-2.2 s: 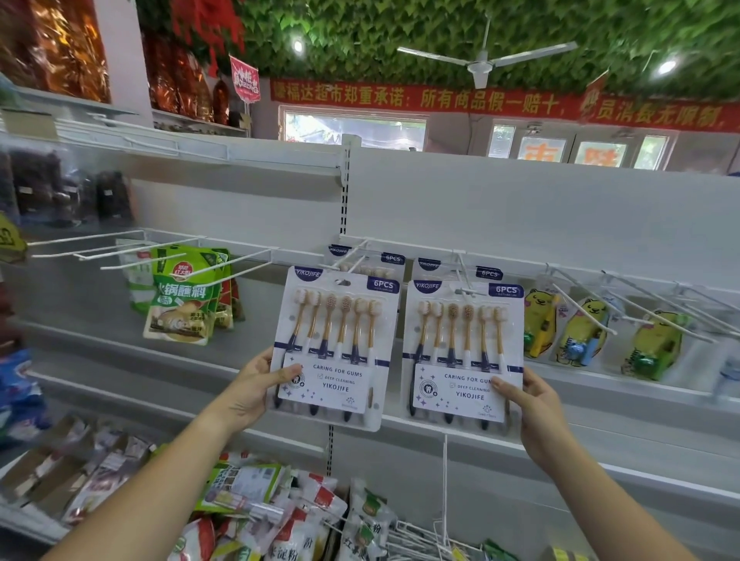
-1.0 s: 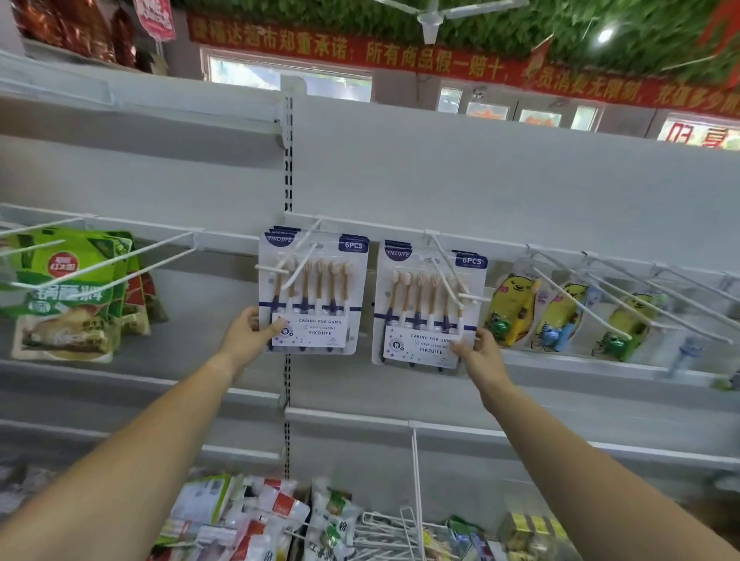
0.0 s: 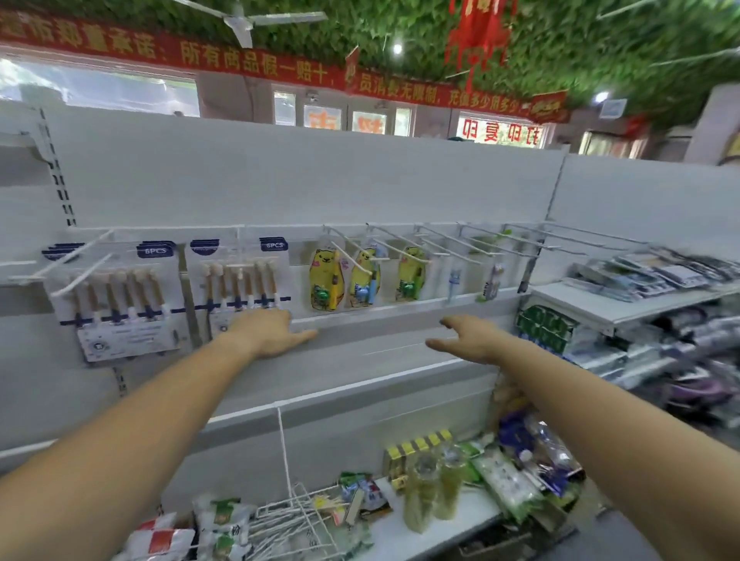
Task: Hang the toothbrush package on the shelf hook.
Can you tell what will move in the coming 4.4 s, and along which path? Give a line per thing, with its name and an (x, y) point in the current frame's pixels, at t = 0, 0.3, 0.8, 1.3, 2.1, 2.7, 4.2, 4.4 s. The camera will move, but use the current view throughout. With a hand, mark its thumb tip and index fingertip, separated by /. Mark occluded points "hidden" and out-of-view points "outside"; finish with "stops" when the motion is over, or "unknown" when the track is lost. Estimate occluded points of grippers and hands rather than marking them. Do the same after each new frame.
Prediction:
white six-pack of toothbrushes: hidden hidden hidden hidden (646, 268) (646, 268) (625, 269) (631, 268)
left hand: (317, 330)/(289, 320) (465, 343)/(431, 326) (649, 323)/(602, 314) (669, 289)/(633, 287) (722, 264)/(689, 267) (688, 246)/(681, 253) (687, 250)/(676, 255) (690, 248)/(687, 252)
right hand: (427, 339)/(441, 318) (559, 352)/(567, 338) (732, 344)/(734, 327) (738, 299)/outside outside outside (723, 259)/(717, 261) (734, 255)/(717, 261)

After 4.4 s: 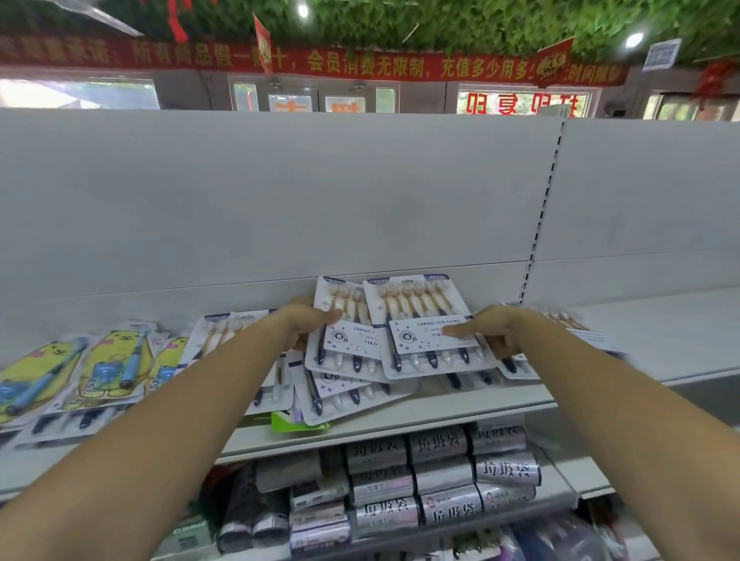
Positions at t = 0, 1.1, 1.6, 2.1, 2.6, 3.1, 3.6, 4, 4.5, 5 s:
white six-pack of toothbrushes: (350, 329) (289, 272) (79, 317) outside outside outside hidden hidden hidden hidden
white six-pack of toothbrushes: (425, 325) (396, 262) (234, 282) (117, 332) outside outside outside outside outside outside
left hand: (344, 311)/(331, 321) (259, 313)/(247, 278) outside outside outside unknown
right hand: (440, 338)/(467, 340) (433, 296)/(431, 272) (258, 327)/(272, 289) (137, 379)/(135, 344) outside outside outside outside outside outside

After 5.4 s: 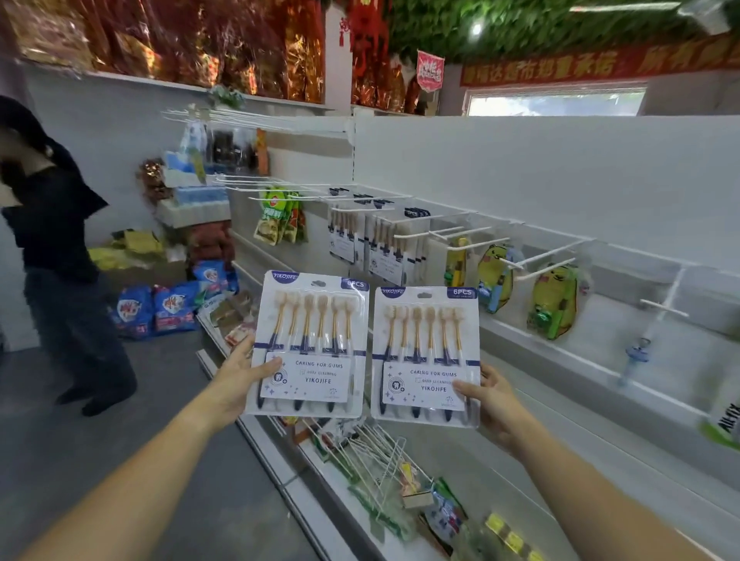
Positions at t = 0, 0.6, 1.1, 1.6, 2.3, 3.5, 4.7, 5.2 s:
white six-pack of toothbrushes: (309, 345) (301, 282) (299, 272) (280, 268) (264, 235) (266, 227) (334, 227) (328, 224)
white six-pack of toothbrushes: (425, 356) (397, 306) (379, 296) (364, 302) (320, 264) (333, 250) (385, 246) (384, 243)
left hand: (283, 365)/(278, 335) (283, 297)/(283, 278) (285, 282)/(292, 269) (264, 278)/(274, 263) (250, 246)/(259, 230) (248, 230)/(271, 224) (321, 235)/(325, 230) (323, 238)/(310, 244)
right hand: (450, 390)/(454, 366) (413, 330)/(416, 317) (385, 323)/(398, 313) (368, 334)/(385, 316) (324, 292)/(342, 277) (338, 271)/(349, 260) (389, 260)/(413, 271) (367, 262)/(404, 275)

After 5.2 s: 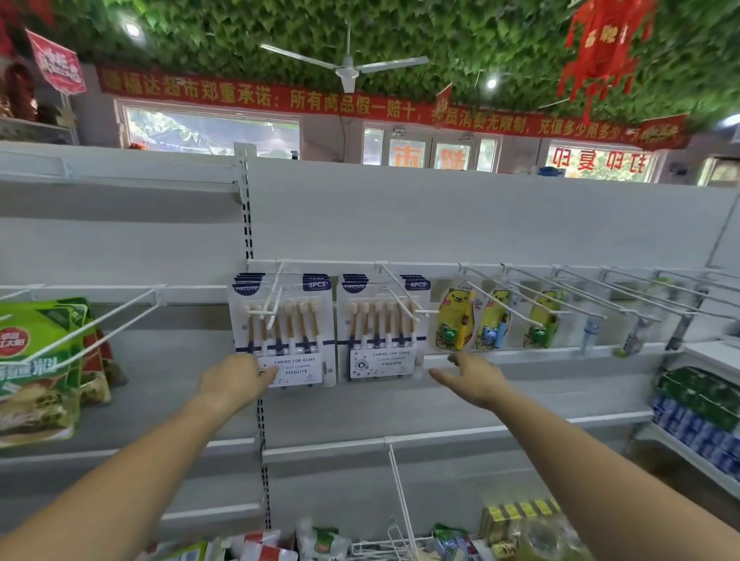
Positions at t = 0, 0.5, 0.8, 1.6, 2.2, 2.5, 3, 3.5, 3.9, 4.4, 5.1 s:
left hand: (276, 363)/(252, 385) (481, 382)/(445, 365) (651, 417)/(589, 377) outside outside outside outside outside outside outside outside
right hand: (426, 365)/(449, 356) (580, 409)/(599, 385) outside outside outside outside outside outside outside outside outside

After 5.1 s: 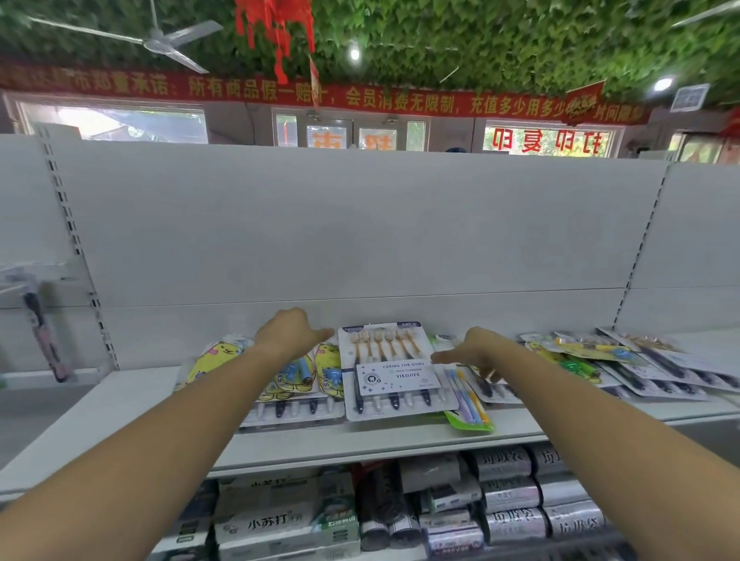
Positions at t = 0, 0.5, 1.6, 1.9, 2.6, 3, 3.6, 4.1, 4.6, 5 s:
white six-pack of toothbrushes: (393, 370) (395, 369) (321, 321) (226, 315) outside hidden hidden hidden outside outside
green All-fix toothbrush pack: (461, 393) (463, 389) (439, 298) (351, 307) (23, 448) outside outside outside outside outside
left hand: (331, 327)/(299, 339) (397, 379)/(356, 371) (306, 328)/(286, 308) (198, 347)/(177, 320) outside unknown
right hand: (432, 357)/(465, 355) (457, 402)/(497, 393) (445, 336)/(446, 313) (359, 348)/(358, 329) (46, 507)/(44, 464) outside outside outside outside outside

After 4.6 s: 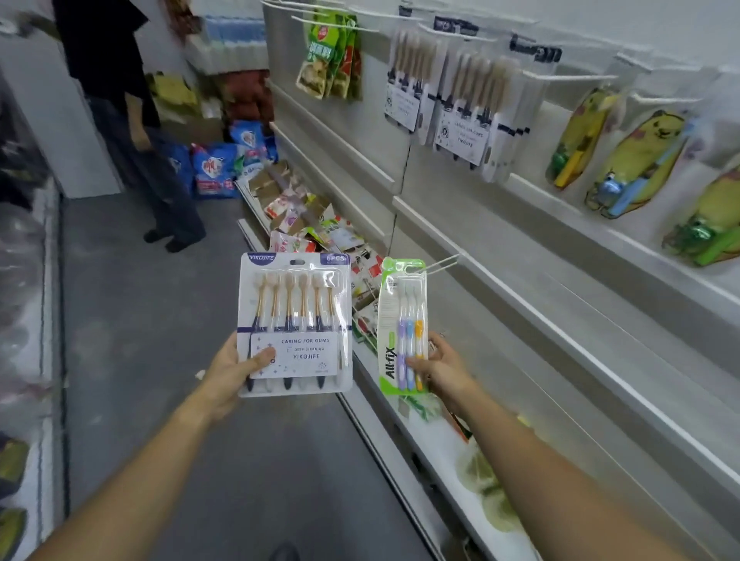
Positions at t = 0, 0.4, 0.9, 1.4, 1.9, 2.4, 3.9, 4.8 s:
white six-pack of toothbrushes: (295, 324) (292, 261) (320, 213) (353, 174) (385, 160) (382, 128) hidden hidden
green All-fix toothbrush pack: (402, 326) (376, 273) (385, 235) (425, 222) (486, 226) (572, 279) outside hidden
left hand: (275, 353)/(269, 333) (274, 273)/(275, 270) (304, 217)/(304, 221) (325, 173)/(346, 176) (350, 172)/(368, 156) (344, 142)/(361, 126) unknown
right hand: (404, 367)/(407, 338) (372, 302)/(379, 282) (377, 256)/(387, 245) (394, 223)/(432, 244) (455, 258)/(479, 240) (535, 317)/(562, 297) outside unknown

